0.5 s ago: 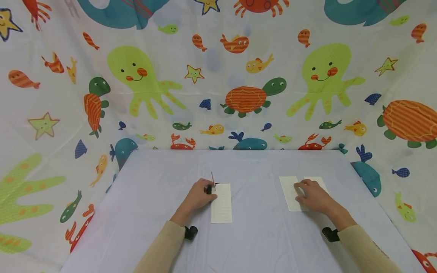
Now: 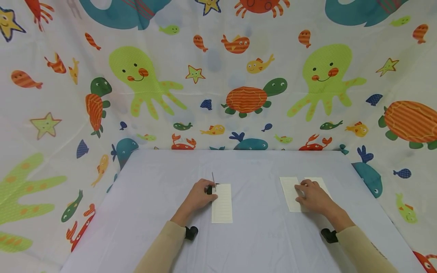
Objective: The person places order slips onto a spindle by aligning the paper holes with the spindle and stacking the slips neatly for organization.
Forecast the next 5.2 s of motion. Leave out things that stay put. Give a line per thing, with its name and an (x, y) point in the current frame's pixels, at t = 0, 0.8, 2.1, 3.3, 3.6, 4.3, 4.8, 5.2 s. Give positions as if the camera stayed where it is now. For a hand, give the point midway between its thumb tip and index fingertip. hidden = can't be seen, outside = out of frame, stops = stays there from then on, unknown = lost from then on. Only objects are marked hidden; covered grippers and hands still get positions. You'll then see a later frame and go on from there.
cream lined order slip: (293, 194) (292, 195) (282, 192) (259, 193) (254, 191) (241, 186) (235, 183) (230, 182)
left hand: (212, 192) (212, 191) (212, 192) (212, 192) (212, 191) (210, 189) (204, 181) (202, 172)
right hand: (293, 195) (294, 196) (284, 192) (260, 191) (255, 188) (241, 184) (235, 181) (230, 181)

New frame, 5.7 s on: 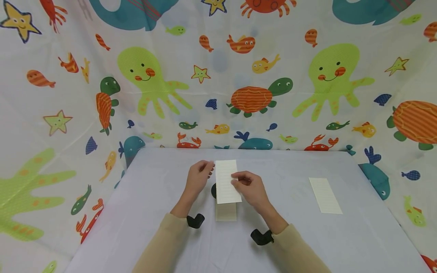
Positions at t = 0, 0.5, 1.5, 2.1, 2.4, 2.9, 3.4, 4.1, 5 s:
cream lined order slip: (227, 181) (225, 182) (225, 183) (226, 189) (226, 192) (226, 197) (226, 201) stops
left hand: (210, 165) (212, 166) (213, 168) (213, 176) (213, 178) (213, 182) (214, 185) (213, 185) (216, 190)
right hand: (228, 179) (225, 180) (225, 181) (226, 188) (226, 192) (228, 199) (229, 202) stops

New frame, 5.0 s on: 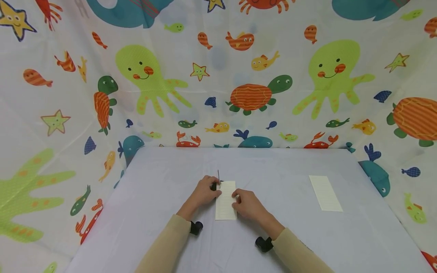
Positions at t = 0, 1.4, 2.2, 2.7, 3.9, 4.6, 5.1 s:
right hand: (229, 202) (259, 203) (285, 196) (303, 190) (326, 193) stops

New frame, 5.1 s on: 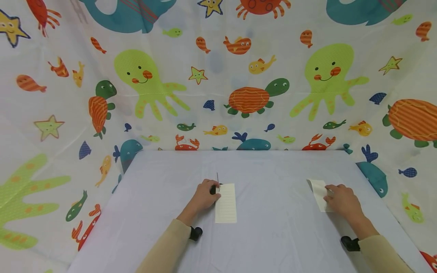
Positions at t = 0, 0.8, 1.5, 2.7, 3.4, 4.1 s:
cream lined order slip: (321, 196) (313, 190) (302, 196) (268, 185) (254, 185) (235, 170)
left hand: (215, 192) (215, 192) (216, 194) (215, 191) (213, 189) (207, 171)
right hand: (325, 194) (316, 192) (298, 194) (265, 190) (248, 187) (234, 181)

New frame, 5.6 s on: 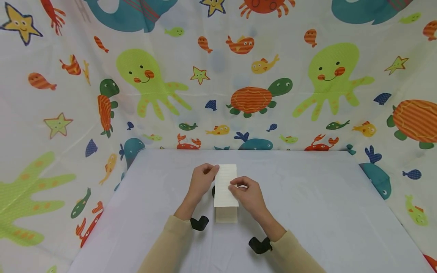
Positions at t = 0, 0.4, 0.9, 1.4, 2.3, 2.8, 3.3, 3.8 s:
cream lined order slip: (226, 185) (226, 185) (225, 185) (225, 185) (225, 186) (225, 191) (226, 197) (226, 201)
left hand: (215, 169) (215, 169) (215, 169) (214, 169) (215, 170) (213, 177) (214, 180) (214, 183)
right hand: (226, 185) (226, 185) (225, 185) (225, 185) (225, 187) (225, 193) (227, 201) (228, 206)

